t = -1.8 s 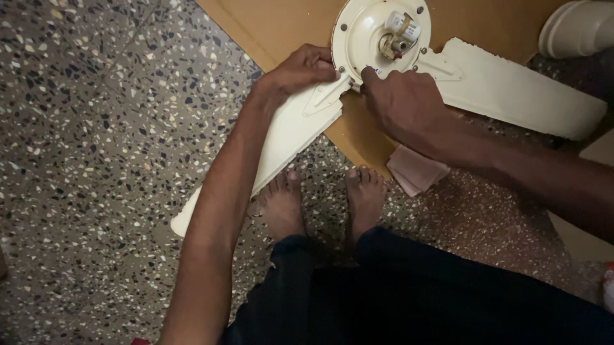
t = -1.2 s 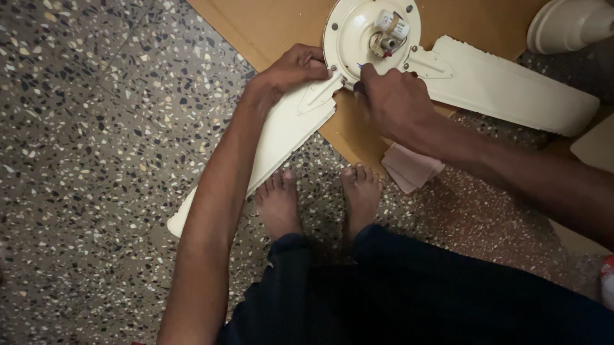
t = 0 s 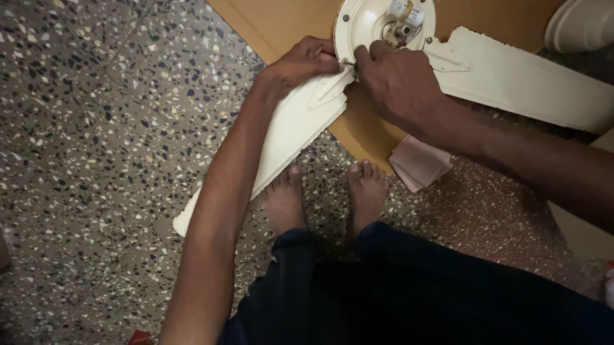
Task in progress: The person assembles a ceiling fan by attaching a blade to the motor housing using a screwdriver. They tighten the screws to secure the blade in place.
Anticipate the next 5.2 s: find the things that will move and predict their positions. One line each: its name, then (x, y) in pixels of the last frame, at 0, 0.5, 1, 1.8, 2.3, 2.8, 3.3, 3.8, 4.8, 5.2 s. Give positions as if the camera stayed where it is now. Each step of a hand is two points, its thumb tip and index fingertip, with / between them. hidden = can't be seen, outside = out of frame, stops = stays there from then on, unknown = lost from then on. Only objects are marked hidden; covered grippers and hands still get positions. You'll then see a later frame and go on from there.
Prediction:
cream three-blade ceiling fan: (386, 29) (387, 29) (387, 29) (388, 30) (388, 30) (386, 32) (386, 36) (388, 37) (383, 52) (393, 54)
black-handled screwdriver: (355, 65) (352, 64) (352, 65) (352, 65) (350, 65) (351, 66) (351, 68) (352, 70) (466, 116) (501, 105)
left hand: (341, 71)/(348, 59) (341, 72)/(347, 62) (343, 72)/(349, 63) (342, 72)/(349, 62) (343, 72)/(349, 60) (342, 74)/(350, 64) (339, 75)/(346, 68) (340, 75)/(347, 68) (347, 78)/(343, 71) (300, 110)/(287, 103)
right hand: (367, 87)/(364, 60) (368, 79)/(363, 60) (367, 74)/(365, 61) (365, 77)/(361, 59) (365, 76)/(360, 60) (367, 82)/(354, 59) (361, 84)/(353, 61) (359, 78)/(365, 67) (464, 126)/(472, 115) (475, 133)/(505, 107)

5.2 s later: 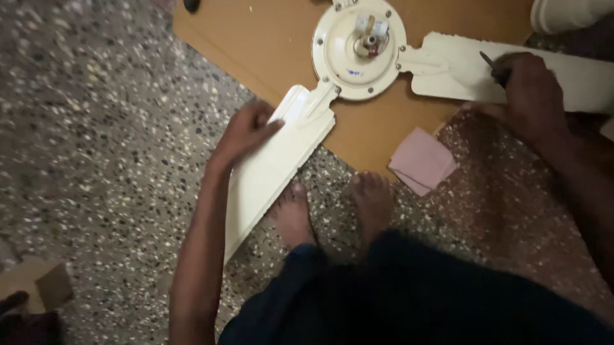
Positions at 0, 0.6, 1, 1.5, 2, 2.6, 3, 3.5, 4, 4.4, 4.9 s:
cream three-blade ceiling fan: (359, 51) (358, 51) (352, 55) (351, 49) (354, 46) (354, 43) (355, 50) (355, 48) (349, 52) (347, 61) (346, 65)
black-handled screwdriver: (498, 70) (482, 61) (470, 70) (458, 65) (450, 67) (472, 48) (445, 61) (425, 64) (418, 64) (415, 52) (410, 49)
left hand: (282, 124)/(272, 120) (250, 150)/(243, 158) (237, 147)/(230, 156) (241, 149)/(234, 159) (243, 148)/(236, 156) (237, 132)/(228, 137) (255, 111)/(246, 114) (298, 30)/(301, 41) (308, 41)/(301, 54) (307, 51)/(295, 60) (306, 55)/(298, 57)
right hand: (475, 107)/(503, 70) (471, 108)/(487, 45) (459, 120)/(478, 55) (449, 111)/(462, 50) (444, 112)/(453, 50) (465, 56)/(467, 55) (446, 70)/(451, 50) (422, 71)/(432, 59) (415, 73)/(425, 61) (414, 64)/(417, 52) (407, 62)/(420, 45)

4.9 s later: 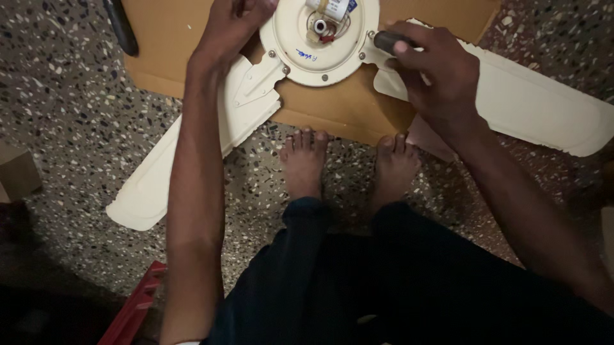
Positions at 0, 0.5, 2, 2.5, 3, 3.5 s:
left hand: (271, 4)/(263, 3) (270, 7)/(262, 2) (267, 11)/(256, 11) stops
right hand: (388, 54)/(400, 45) (410, 41)/(422, 46) (396, 53)/(401, 57) (397, 49)/(402, 56) (394, 51)/(401, 48) (421, 66)/(395, 32)

